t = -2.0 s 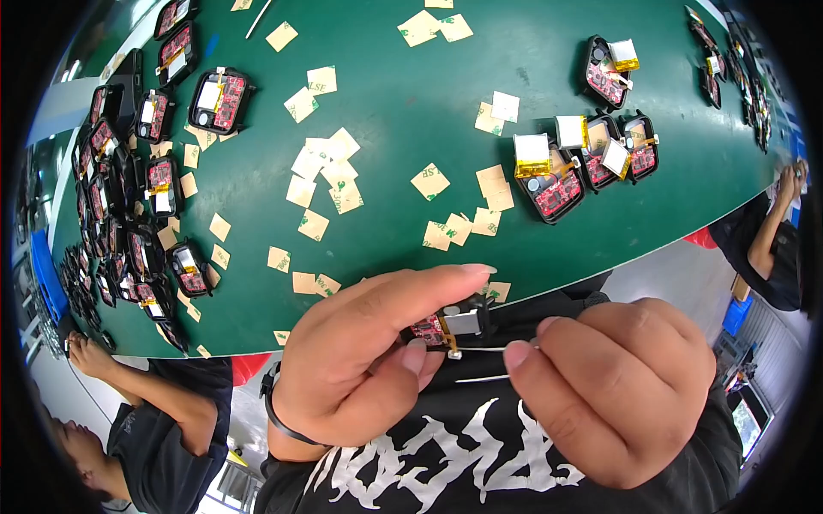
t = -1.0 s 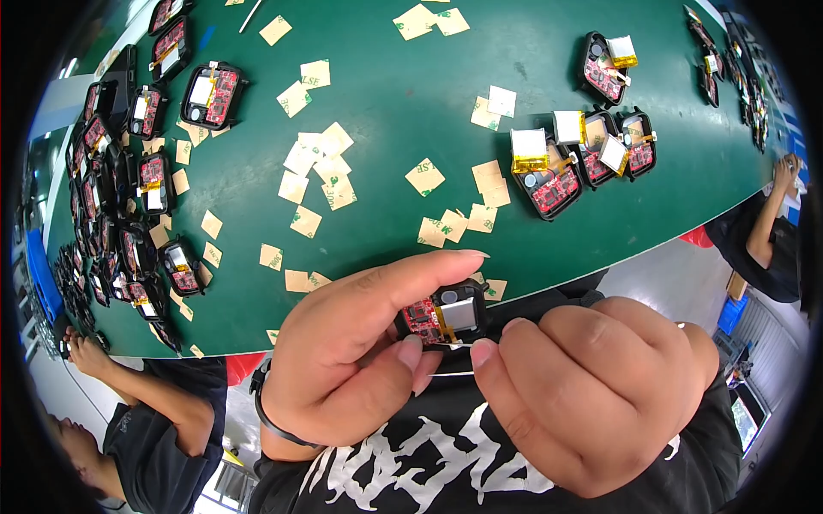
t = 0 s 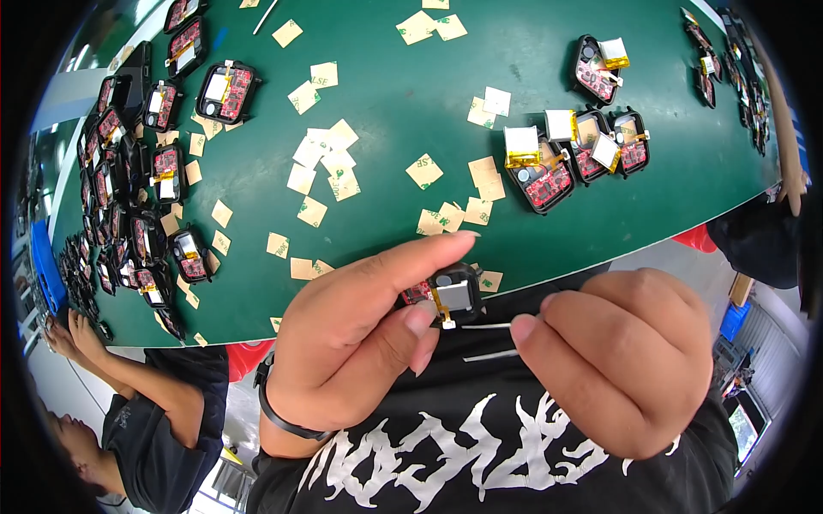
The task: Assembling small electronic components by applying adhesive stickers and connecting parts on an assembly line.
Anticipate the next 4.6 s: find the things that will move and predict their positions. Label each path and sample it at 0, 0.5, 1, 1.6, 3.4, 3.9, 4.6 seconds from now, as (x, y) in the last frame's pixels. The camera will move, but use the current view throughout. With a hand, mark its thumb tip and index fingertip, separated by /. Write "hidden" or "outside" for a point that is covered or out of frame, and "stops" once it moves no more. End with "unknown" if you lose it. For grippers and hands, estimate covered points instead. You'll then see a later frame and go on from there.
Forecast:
metal tweezers: (499, 341) (477, 377) (471, 411) (649, 203) (527, 215) (554, 215) (544, 236)
black watch case with battery: (442, 294) (448, 335) (460, 386) (390, 332) (119, 270) hidden hidden
black watch case with battery: (541, 176) (541, 176) (541, 176) (541, 176) hidden (541, 165) (448, 220)
left hand: (424, 314)/(458, 243) (397, 359)/(436, 264) (395, 401)/(453, 325) (386, 353)/(402, 267) (118, 273)/(108, 255) (79, 254)/(59, 248) (435, 221)/(431, 148)
right hand: (547, 352)/(532, 319) (526, 375)/(517, 367) (526, 411)/(512, 406) (643, 214)/(651, 191) (503, 242)/(508, 139) (542, 219)/(545, 137) (513, 259)/(520, 176)

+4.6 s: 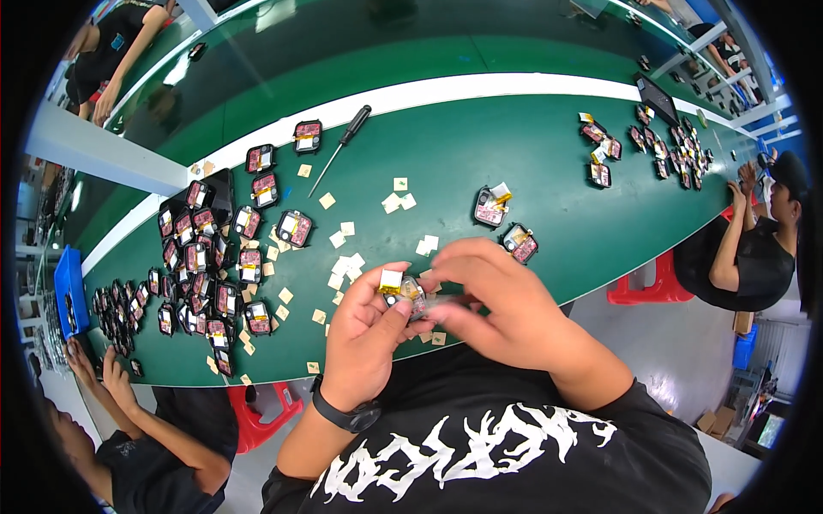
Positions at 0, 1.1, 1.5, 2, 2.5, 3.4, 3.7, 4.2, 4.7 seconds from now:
metal tweezers: (450, 299) (449, 312) (453, 272) (456, 299) (459, 326) (471, 312) (467, 314) hidden hidden
black watch case with battery: (406, 297) (419, 306) (414, 310) (413, 316) (414, 322) (421, 324) (417, 323) (415, 326) (425, 329)
left hand: (404, 301)/(403, 265) (414, 315)/(403, 297) (416, 315)/(406, 287) (417, 322)/(403, 283) (413, 331)/(407, 283) (420, 340)/(423, 292) (416, 339)/(416, 290) (420, 337)/(407, 287) (423, 342)/(430, 307)
right hand: (438, 313)/(434, 274) (433, 320)/(449, 312) (447, 303)/(451, 277) (442, 319)/(444, 303) (449, 331)/(433, 314) (445, 327)/(444, 324) (434, 327)/(440, 321) (427, 315)/(430, 313) (454, 331)/(456, 316)

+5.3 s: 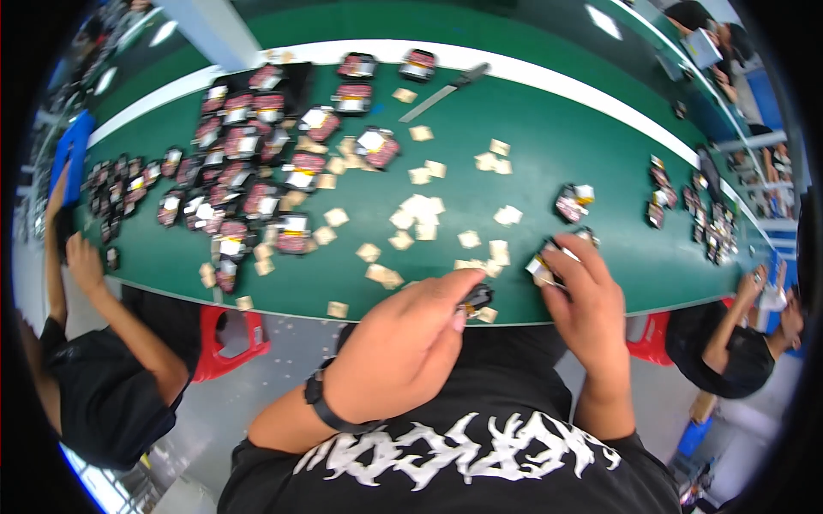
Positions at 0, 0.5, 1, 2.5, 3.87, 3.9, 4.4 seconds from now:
black watch case with battery: (473, 301) (201, 181) hidden hidden hidden hidden hidden
black watch case with battery: (553, 261) (546, 282) (473, 287) (471, 296) (464, 285) stops
left hand: (456, 319)/(479, 274) (211, 181)/(203, 163) (440, 281)/(485, 258) (462, 312)/(460, 283) (458, 292)/(471, 276) (457, 292)/(471, 276) (459, 297)/(478, 270)
right hand: (548, 285)/(552, 257) (538, 289)/(549, 267) (477, 323)/(498, 284) (487, 310)/(490, 287) (486, 300)/(493, 298) (485, 302)/(491, 300) (474, 290)/(482, 289)

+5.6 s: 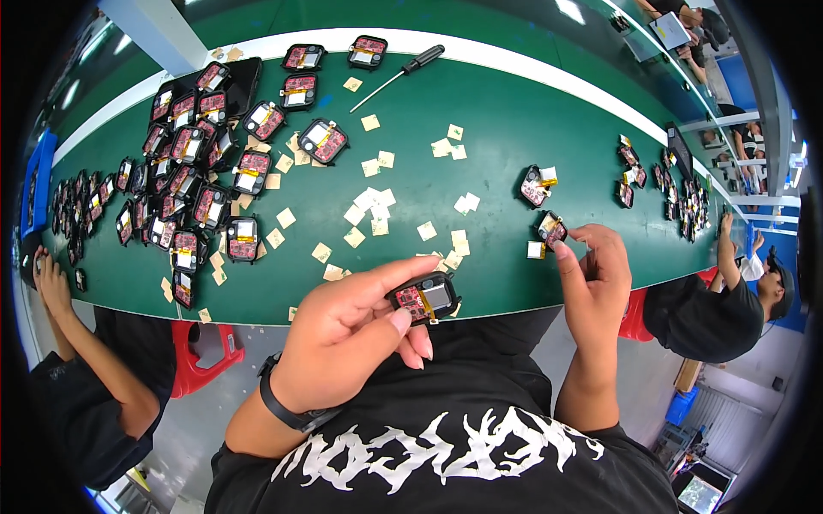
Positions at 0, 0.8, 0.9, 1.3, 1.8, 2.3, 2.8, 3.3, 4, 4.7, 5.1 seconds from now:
metal tweezers: hidden (534, 330) (505, 324) (428, 328) (426, 349) (432, 359) (462, 319) (567, 260) (551, 254) (542, 287) (528, 288)
black watch case with battery: (424, 298) (409, 299) (407, 298) (401, 308) (410, 317) (419, 325) (395, 302) (391, 305) (248, 234) hidden hidden
black watch case with battery: (550, 231) (550, 231) (550, 231) (550, 231) (550, 231) (550, 231) (550, 231) (550, 231) (532, 239) (530, 256) (467, 279)
left hand: (405, 312)/(430, 260) (386, 320)/(415, 263) (384, 318)/(413, 261) (374, 316)/(411, 277) (388, 309)/(420, 285) (401, 316)/(435, 291) (384, 312)/(404, 275) (365, 325)/(396, 271) (235, 248)/(237, 223) (436, 304)/(424, 230) (459, 291)/(454, 253)
right hand: (558, 249)/(571, 237) (511, 311)/(539, 317) (482, 331)/(509, 322) (476, 335)/(461, 315) (465, 351)/(450, 331) (474, 362)/(463, 342) (500, 321)/(489, 298) (547, 264)/(573, 224) (530, 270)/(552, 220) (510, 283)/(532, 238) (513, 295)/(523, 265)

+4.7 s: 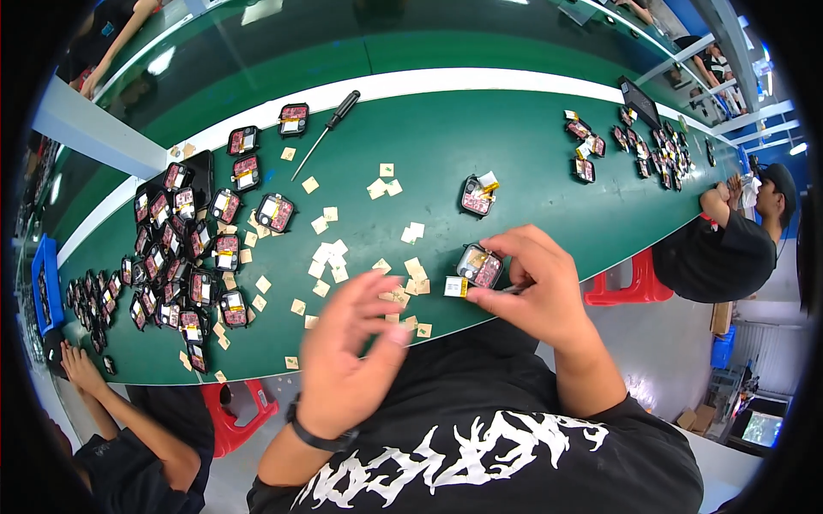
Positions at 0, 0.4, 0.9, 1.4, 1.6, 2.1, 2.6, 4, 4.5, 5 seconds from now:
metal tweezers: (508, 290) (484, 297) (440, 299) (470, 297) (445, 315) (478, 324) (451, 319) (470, 299) (466, 270) (456, 282)
black watch case with battery: (480, 267) (416, 305) (422, 295) (437, 313) (423, 322) (430, 316) (435, 308) (420, 300) stops
tan sticker backing square: hidden hidden hidden hidden (420, 317) (446, 314) (417, 312) (437, 289) (437, 258) (428, 278)
left hand: (401, 331)/(376, 268) (421, 315)/(411, 281) (415, 311)/(408, 274) (431, 326)/(407, 272) (426, 324)/(408, 271) (437, 334)/(432, 300) (422, 327)/(425, 296) (423, 309)/(427, 289) stops
right hand: (476, 294)/(485, 246) (473, 307)/(472, 279) (471, 310)/(470, 304) (443, 330)/(439, 286) (436, 331)/(420, 302) (453, 349)/(441, 327) (432, 341)/(434, 320) (441, 307)/(443, 297) (429, 297)/(446, 295) (433, 301)/(447, 304)

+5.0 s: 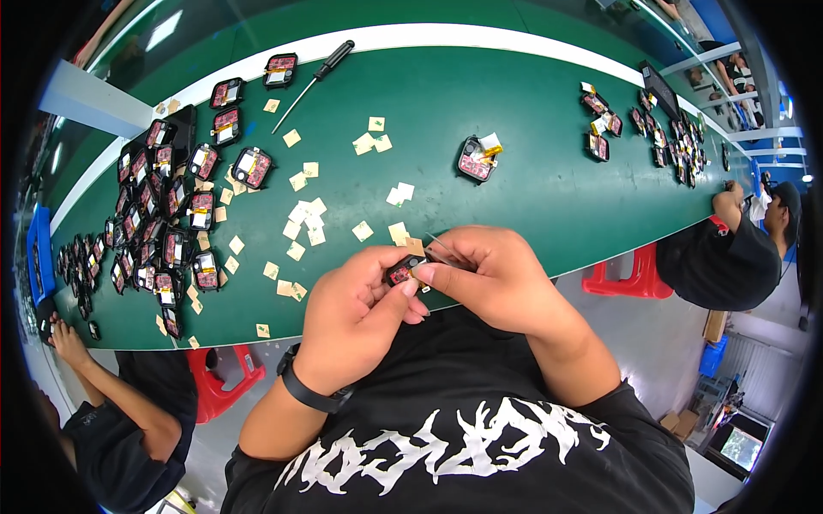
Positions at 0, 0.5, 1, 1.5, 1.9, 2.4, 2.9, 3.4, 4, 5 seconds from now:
metal tweezers: (447, 253) (443, 259) (464, 262) (522, 173) (522, 168) (530, 200) (467, 262) (445, 265) (433, 274) (474, 270)
black watch case with battery: (406, 272) (403, 279) (400, 274) (393, 297) (232, 282) hidden hidden hidden hidden hidden
black watch case with battery: (476, 159) (476, 159) (476, 159) (476, 159) (491, 170) (503, 201) (400, 264) (405, 267) (400, 269) (402, 276)
tan sticker backing square: (415, 247) (410, 255) (428, 250) hidden hidden hidden hidden (445, 242) stops
left hand: (409, 286)/(414, 256) (402, 298)/(410, 256) (412, 280)/(408, 255) (400, 304)/(398, 282) (234, 291)/(231, 263) (103, 259)/(82, 247) (399, 279)/(414, 231) (408, 275)/(415, 234) (398, 279)/(416, 240) (396, 287)/(417, 252)
right hand: (420, 272)/(436, 278) (417, 278)/(433, 278) (440, 285)/(433, 256) (485, 197)/(509, 143) (493, 193)/(503, 145) (491, 223)/(507, 179) (432, 294)/(449, 250) (454, 275)/(465, 266) (450, 284)/(459, 274) (432, 284)/(436, 279)

